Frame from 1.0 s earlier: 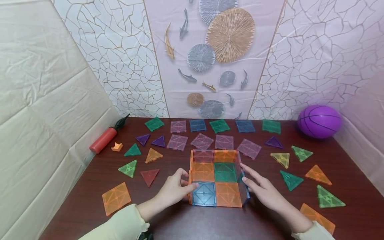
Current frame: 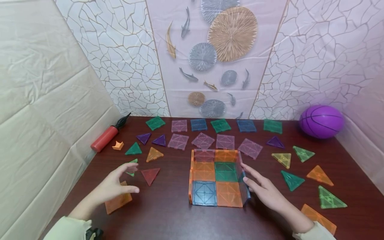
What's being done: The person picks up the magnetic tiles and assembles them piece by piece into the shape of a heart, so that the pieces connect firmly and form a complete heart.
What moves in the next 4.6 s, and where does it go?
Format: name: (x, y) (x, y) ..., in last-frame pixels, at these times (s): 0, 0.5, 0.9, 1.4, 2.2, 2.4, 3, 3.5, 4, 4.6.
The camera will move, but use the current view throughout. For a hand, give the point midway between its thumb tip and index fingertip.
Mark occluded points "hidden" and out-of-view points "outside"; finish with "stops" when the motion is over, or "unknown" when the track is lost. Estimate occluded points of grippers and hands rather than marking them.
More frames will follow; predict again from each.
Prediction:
orange square magnetic tile: (118, 199) (118, 196) (119, 196) (121, 194) (146, 181) (160, 174) (214, 183) (228, 195) (234, 203) (235, 202)
left hand: (144, 175) (128, 186) (129, 189) (130, 188) (152, 175) (165, 168) (220, 178) (235, 192) (241, 201) (241, 201)

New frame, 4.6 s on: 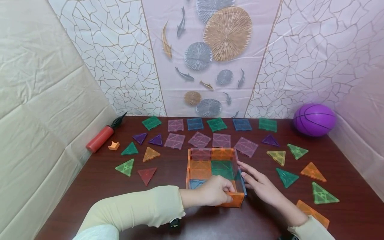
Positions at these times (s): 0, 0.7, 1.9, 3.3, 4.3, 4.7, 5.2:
orange square magnetic tile: (313, 213) (313, 213) (313, 213) (300, 214) (250, 193) (220, 194) (201, 201)
left hand: (237, 198) (228, 168) (198, 149) stops
right hand: (242, 166) (242, 166) (272, 185) (301, 213) (248, 184) (223, 183) (203, 195)

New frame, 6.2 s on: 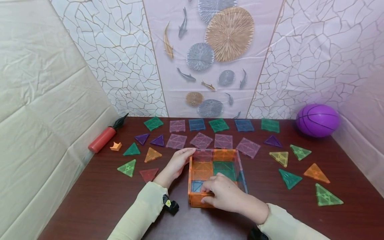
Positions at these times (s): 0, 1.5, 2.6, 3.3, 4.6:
pink square magnetic tile: (248, 147) (247, 147) (245, 138) (227, 157) (228, 159)
right hand: (205, 198) (249, 143) (247, 140) (229, 158) (233, 138)

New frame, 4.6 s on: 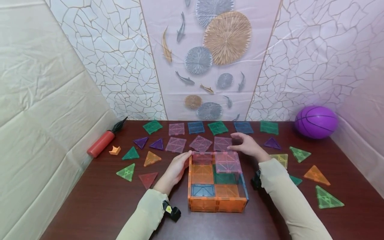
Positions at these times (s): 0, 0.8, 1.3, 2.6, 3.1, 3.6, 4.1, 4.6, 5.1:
orange square magnetic tile: (190, 187) (190, 187) (190, 187) (190, 187) (190, 187) (190, 187) (198, 186) stops
orange square magnetic tile: (231, 205) (231, 205) (231, 205) (231, 205) (231, 205) (231, 205) (240, 206) stops
orange square magnetic tile: (203, 205) (203, 205) (203, 205) (203, 205) (203, 205) (204, 205) (212, 204) stops
pink square magnetic tile: (228, 162) (228, 162) (228, 162) (228, 162) (228, 162) (228, 161) (236, 161) stops
pink square magnetic tile: (223, 144) (225, 144) (235, 140) (233, 187) (232, 185) (232, 185) (241, 186) stops
multicolored magnetic tile box: (216, 182) (216, 182) (216, 182) (216, 182) (216, 182) (217, 182) (226, 182) stops
left hand: (198, 152) (198, 152) (197, 152) (197, 152) (198, 152) (198, 152) (205, 150) (187, 139) (183, 144)
right hand: (233, 140) (231, 143) (242, 141) (241, 184) (241, 184) (242, 177) (250, 178) stops

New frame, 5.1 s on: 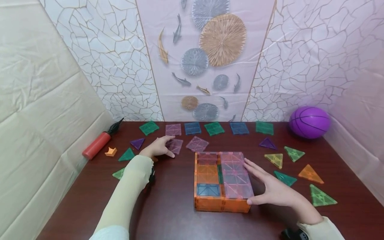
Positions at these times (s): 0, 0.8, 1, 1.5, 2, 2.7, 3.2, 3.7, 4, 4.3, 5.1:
pink square magnetic tile: (174, 146) (173, 149) (174, 149) (183, 142) (203, 153) (209, 161) stops
left hand: (179, 145) (179, 148) (179, 149) (189, 143) (209, 153) (216, 160) (215, 153) (203, 142) (201, 146) (197, 151) (195, 150)

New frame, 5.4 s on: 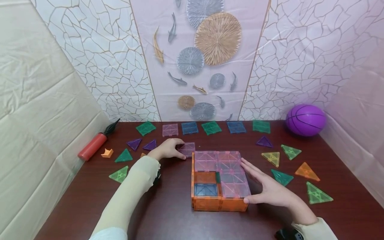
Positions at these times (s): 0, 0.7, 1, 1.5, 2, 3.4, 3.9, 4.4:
orange square magnetic tile: (235, 205) (235, 205) (235, 205) (235, 205) (235, 205) (228, 192) (219, 174) (217, 167)
orange square magnetic tile: (206, 204) (206, 204) (206, 204) (206, 204) (206, 204) (202, 191) (196, 173) (195, 166)
pink square magnetic tile: (230, 161) (230, 161) (230, 161) (230, 161) (230, 161) (225, 152) (218, 139) (216, 135)
pink square magnetic tile: (235, 185) (235, 185) (235, 185) (235, 185) (235, 185) (227, 173) (219, 156) (217, 151)
pink square magnetic tile: (206, 161) (206, 161) (206, 161) (206, 161) (206, 161) (202, 151) (198, 139) (196, 134)
pink square magnetic tile: (186, 149) (197, 154) (203, 169) (207, 183) (208, 184) (202, 171) (196, 155) (195, 149)
multicolored magnetic tile box: (219, 181) (219, 181) (219, 181) (219, 181) (219, 181) (215, 170) (208, 156) (206, 150)
left hand: (189, 149) (198, 153) (204, 168) (209, 181) (211, 183) (194, 156) (191, 142) (190, 137)
right hand: (244, 178) (244, 177) (244, 177) (244, 177) (244, 177) (239, 154) (231, 140) (229, 135)

